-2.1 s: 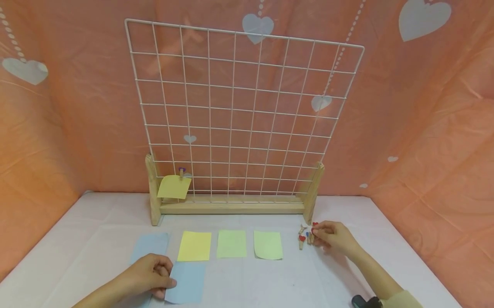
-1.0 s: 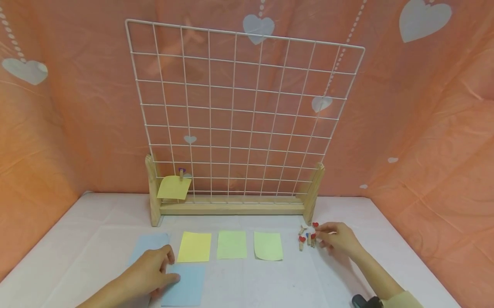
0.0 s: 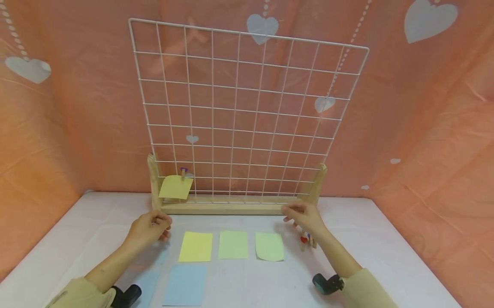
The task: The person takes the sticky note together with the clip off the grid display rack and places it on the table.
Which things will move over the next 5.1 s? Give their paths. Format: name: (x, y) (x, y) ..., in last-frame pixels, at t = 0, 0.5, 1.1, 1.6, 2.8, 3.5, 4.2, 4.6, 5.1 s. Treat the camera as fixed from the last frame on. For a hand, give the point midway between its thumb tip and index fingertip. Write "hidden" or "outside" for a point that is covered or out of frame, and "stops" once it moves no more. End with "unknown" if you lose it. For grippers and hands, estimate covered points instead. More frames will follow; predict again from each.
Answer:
left hand: (166, 223) (161, 207) (157, 191) (158, 185) (163, 181) (162, 181) (162, 182) (162, 182) (160, 186)
right hand: (280, 209) (257, 204) (230, 194) (214, 185) (183, 173) (178, 170) (179, 172) (180, 172) (185, 170)

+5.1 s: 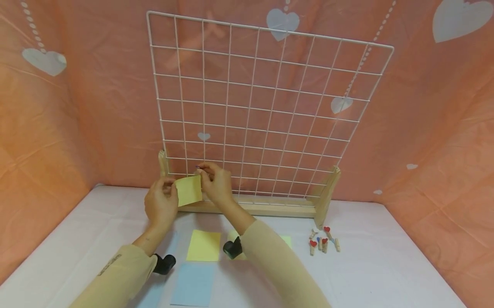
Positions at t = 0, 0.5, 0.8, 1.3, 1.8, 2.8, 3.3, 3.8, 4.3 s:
yellow sticky note: (189, 190) (190, 192) (191, 194) (193, 196) (195, 199) (205, 210) (209, 214) (214, 216) (217, 220)
wooden clip with purple heart: (198, 172) (201, 173) (204, 175) (210, 178) (217, 181) (242, 189) (254, 192) (269, 195) (282, 197)
left hand: (170, 183) (170, 184) (171, 186) (173, 187) (176, 190) (189, 200) (194, 202) (199, 206) (203, 209)
right hand: (196, 168) (199, 170) (202, 172) (208, 175) (215, 180) (240, 188) (250, 192) (266, 193) (279, 196)

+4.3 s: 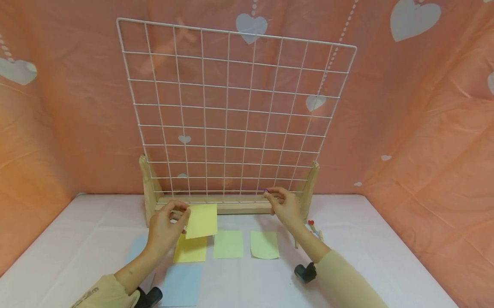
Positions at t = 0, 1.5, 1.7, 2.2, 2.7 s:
yellow sticky note: (201, 221) (216, 247) (217, 253) (223, 265) hidden
wooden clip with purple heart: (266, 194) (285, 215) (286, 218) (287, 222) hidden
left hand: (187, 210) (203, 235) (205, 239) (211, 251) unknown
right hand: (262, 193) (283, 210) (285, 212) (286, 215) unknown

